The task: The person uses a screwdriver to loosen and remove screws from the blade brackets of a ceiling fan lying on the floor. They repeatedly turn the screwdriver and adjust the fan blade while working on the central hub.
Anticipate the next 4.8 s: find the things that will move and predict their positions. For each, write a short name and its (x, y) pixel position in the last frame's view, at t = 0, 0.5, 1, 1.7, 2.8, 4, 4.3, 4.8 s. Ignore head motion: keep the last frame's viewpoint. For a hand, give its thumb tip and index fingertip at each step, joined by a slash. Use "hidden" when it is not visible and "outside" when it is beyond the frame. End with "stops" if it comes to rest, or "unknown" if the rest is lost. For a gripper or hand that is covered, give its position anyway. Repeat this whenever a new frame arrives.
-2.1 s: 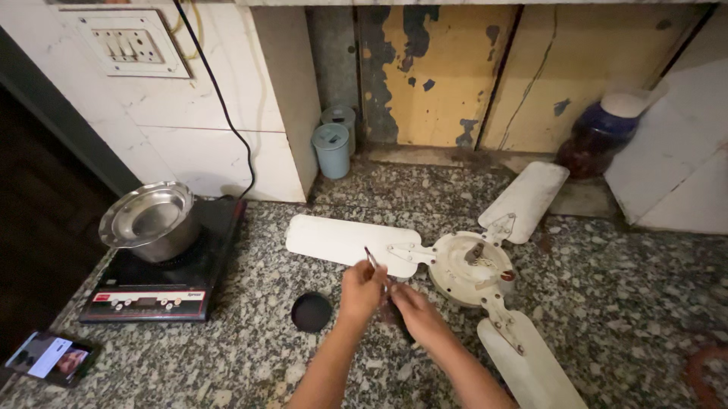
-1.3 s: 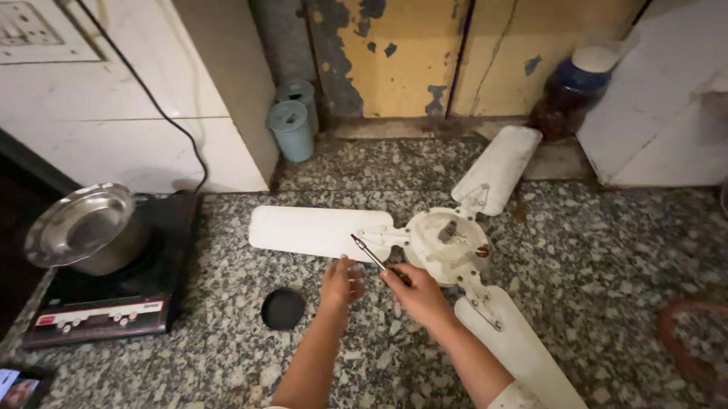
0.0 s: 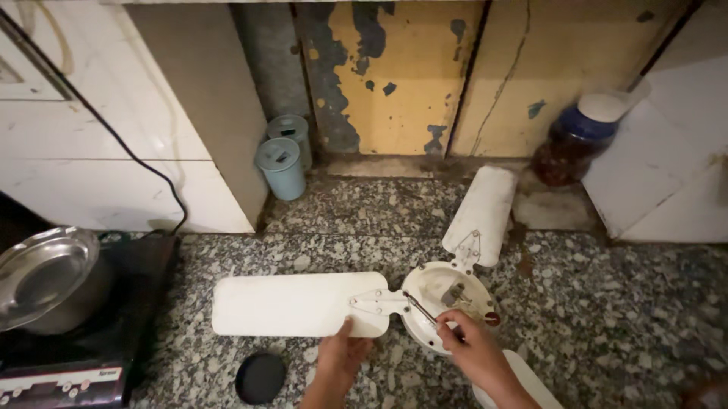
screwdriver with black handle: (433, 319) (436, 336) (427, 336) (417, 326) (412, 321) (410, 317) (414, 317) (398, 313)
left hand: (348, 318)/(354, 318) (352, 345)/(355, 338) (354, 351)/(359, 348) (351, 350)/(358, 350) (355, 340)/(359, 337) stops
right hand: (437, 324)/(438, 328) (444, 356)/(445, 339) (435, 353)/(435, 340) (425, 335)/(425, 326) (415, 326)/(429, 317) (418, 318)/(431, 311) (431, 323)/(428, 312) (414, 316)/(412, 315)

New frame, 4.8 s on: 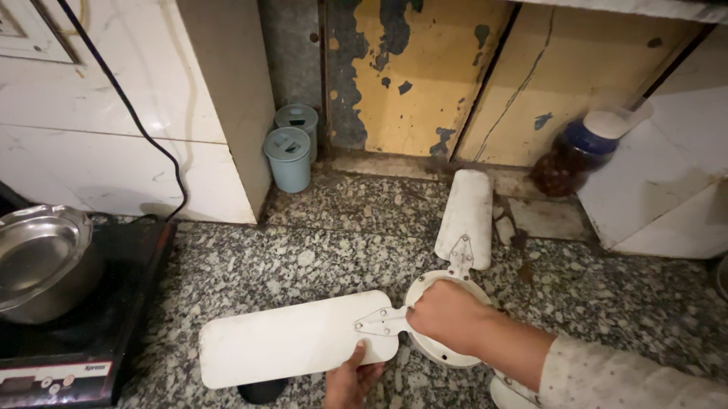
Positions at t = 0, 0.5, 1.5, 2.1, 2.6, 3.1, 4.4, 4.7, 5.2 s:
screwdriver with black handle: (415, 318) (428, 322) stops
right hand: (432, 322)/(430, 320) (439, 327)/(447, 321) (440, 331)/(439, 309) stops

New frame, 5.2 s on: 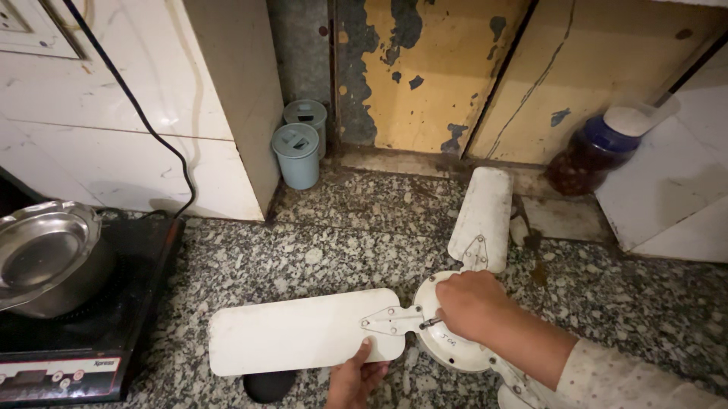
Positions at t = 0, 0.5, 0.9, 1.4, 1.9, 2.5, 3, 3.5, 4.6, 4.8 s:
screwdriver with black handle: (435, 322) (436, 320) (439, 319) (436, 321) (435, 320) (450, 315) (456, 318) (463, 322) (428, 333) (440, 336)
left hand: (367, 340)/(367, 338) (366, 340)/(367, 338) (366, 339)/(367, 341) (365, 335)/(368, 333) (361, 332)/(361, 331) (369, 344)/(372, 339) (410, 336)/(419, 318) (407, 332)/(412, 319) (301, 365)/(295, 357) (354, 366)/(350, 363)
right hand: (440, 316)/(454, 308) (443, 320)/(450, 303) (449, 326)/(455, 302) (437, 314)/(456, 308) (444, 324)/(457, 313) (454, 326)/(468, 313) (464, 331)/(472, 326) (467, 336)/(473, 331) (437, 345)/(441, 342) (451, 348)/(452, 346)

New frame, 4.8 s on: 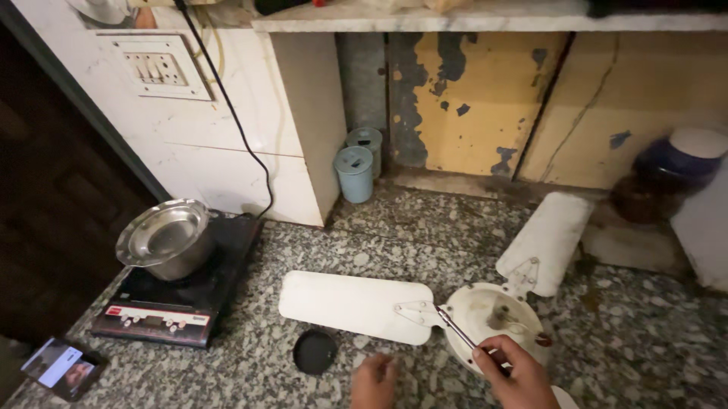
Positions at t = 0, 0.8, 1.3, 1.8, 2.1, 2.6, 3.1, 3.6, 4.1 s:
screwdriver with black handle: (470, 342) (501, 331) (478, 321) (477, 318) (478, 316) (474, 314) (468, 310) (481, 316) (480, 316)
left hand: (392, 364)/(389, 361) (407, 340)/(411, 339) stops
right hand: (479, 354)/(481, 354) (508, 342)/(512, 330) (483, 330)/(489, 326) (485, 323)/(490, 321) (485, 321)/(491, 319) (481, 317)/(503, 326) (480, 322)/(486, 317) (482, 316)/(498, 320) (487, 315)/(498, 321)

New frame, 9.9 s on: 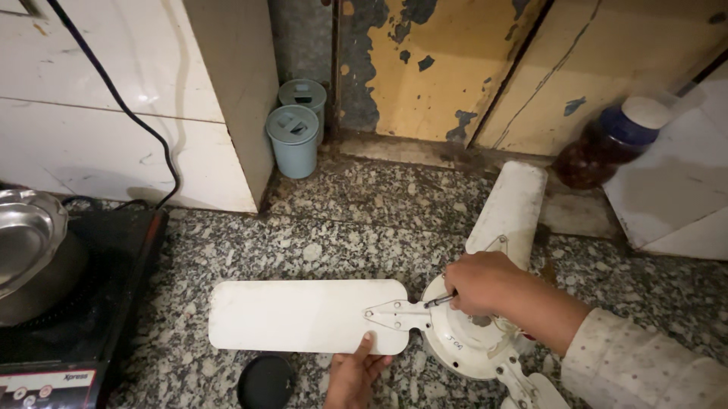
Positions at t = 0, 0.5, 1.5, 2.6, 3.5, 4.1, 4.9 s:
screwdriver with black handle: (446, 299) (446, 299) (446, 300) (446, 300) (446, 302) (442, 300) (449, 342)
small dark screw: (427, 304) (428, 306) (427, 306) (427, 305) (426, 306) (424, 305) (399, 323)
left hand: (369, 333)/(371, 327) (370, 333)/(372, 328) (370, 333)/(371, 329) (369, 335)/(373, 331) (372, 336)/(371, 328) (370, 335)/(372, 328) (371, 332)/(378, 344)
right hand: (458, 308)/(458, 297) (457, 309)/(459, 296) (459, 309)/(464, 302) (454, 304)/(475, 308) (456, 309)/(458, 305) (465, 311)/(466, 304) (454, 360)/(460, 353)

